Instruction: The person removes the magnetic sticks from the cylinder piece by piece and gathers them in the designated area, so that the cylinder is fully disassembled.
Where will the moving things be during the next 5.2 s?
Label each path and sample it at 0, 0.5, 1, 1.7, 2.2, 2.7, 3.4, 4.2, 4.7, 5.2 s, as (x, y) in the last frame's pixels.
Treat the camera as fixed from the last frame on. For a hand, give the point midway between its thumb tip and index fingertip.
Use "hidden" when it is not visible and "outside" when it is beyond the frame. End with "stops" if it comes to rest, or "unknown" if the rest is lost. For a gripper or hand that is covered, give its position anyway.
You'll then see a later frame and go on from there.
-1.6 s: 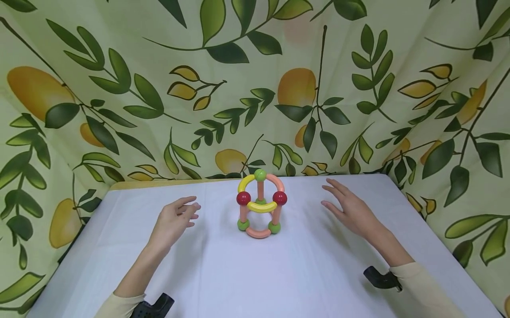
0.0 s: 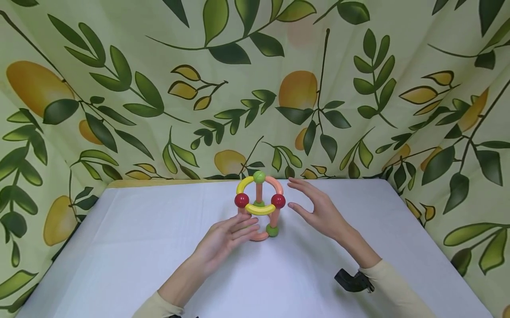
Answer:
yellow curved magnetic stick: (260, 210) (260, 210) (260, 211) (259, 212) (259, 214) (255, 216) (249, 218) stops
left hand: (248, 216) (260, 212) (262, 211) (263, 213) (262, 213) (259, 216) (254, 222) (248, 226) (233, 202) (233, 199)
right hand: (291, 198) (280, 201) (279, 204) (278, 205) (278, 205) (278, 205) (278, 205) (278, 205) (281, 199) (283, 204)

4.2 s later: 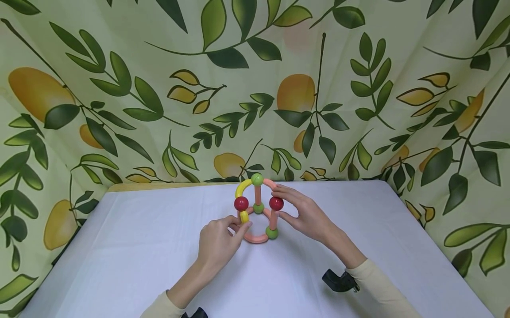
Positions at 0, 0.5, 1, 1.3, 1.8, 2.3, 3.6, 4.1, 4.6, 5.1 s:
yellow curved magnetic stick: (245, 219) (245, 221) (245, 221) (245, 221) (245, 221) (246, 221) (276, 228) stops
yellow curved magnetic stick: (242, 185) (242, 185) (242, 185) (242, 185) (242, 185) (242, 186) (244, 218) stops
red magnetic ball: (241, 204) (241, 204) (241, 204) (241, 204) (241, 204) (241, 204) (266, 222) stops
left hand: (247, 228) (232, 204) (232, 201) (236, 205) (240, 215) (240, 221) (256, 242) (249, 237) (204, 210) (248, 216)
right hand: (277, 207) (280, 201) (282, 206) (275, 214) (271, 226) (271, 228) (273, 216) (285, 213) (290, 219) (285, 229)

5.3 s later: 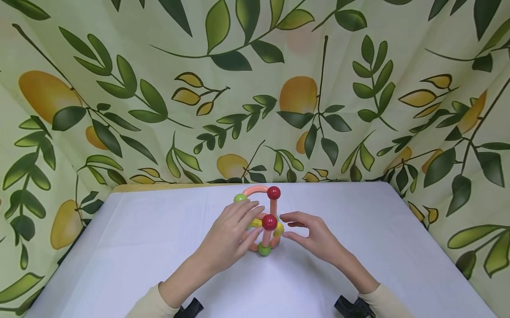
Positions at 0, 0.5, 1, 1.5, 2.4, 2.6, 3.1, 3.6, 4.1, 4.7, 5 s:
yellow curved magnetic stick: (280, 228) (280, 228) (279, 228) (279, 228) (286, 221) (293, 217) (307, 212) (311, 207) stops
left hand: (265, 222) (274, 226) (275, 227) (275, 227) (274, 228) (274, 227) (273, 226) (273, 227) (273, 227) (271, 225) (261, 222)
right hand: (284, 230) (278, 230) (278, 230) (277, 230) (285, 222) (293, 216) (310, 206) (314, 201) stops

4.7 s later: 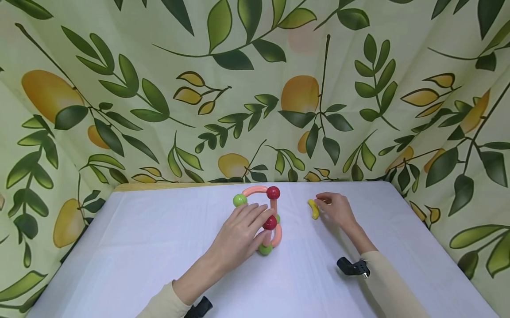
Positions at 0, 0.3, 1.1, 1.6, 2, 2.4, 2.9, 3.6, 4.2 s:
left hand: (273, 225) (262, 221) (235, 214) (235, 217) (244, 218) (248, 215) stops
right hand: (320, 200) (319, 201) (301, 207) (292, 209) (282, 215) (273, 223) stops

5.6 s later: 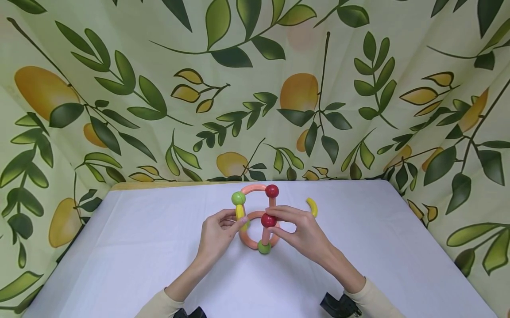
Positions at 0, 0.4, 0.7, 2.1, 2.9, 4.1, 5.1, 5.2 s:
left hand: (244, 218) (230, 210) (237, 222) (272, 235) stops

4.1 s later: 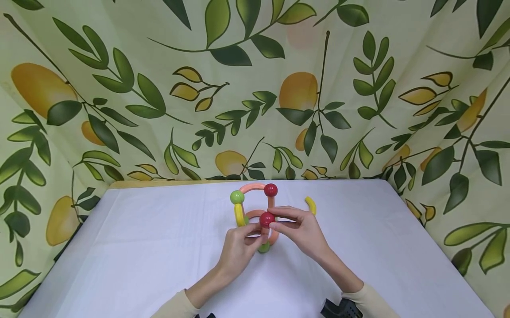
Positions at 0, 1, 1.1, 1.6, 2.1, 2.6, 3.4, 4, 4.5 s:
red magnetic ball: (267, 219) (270, 216) (270, 216) (286, 213) (311, 208) (327, 207) (329, 211) stops
right hand: (272, 220) (274, 216) (274, 217) (291, 214) (316, 208) (332, 207) (335, 210) (339, 211) (336, 213)

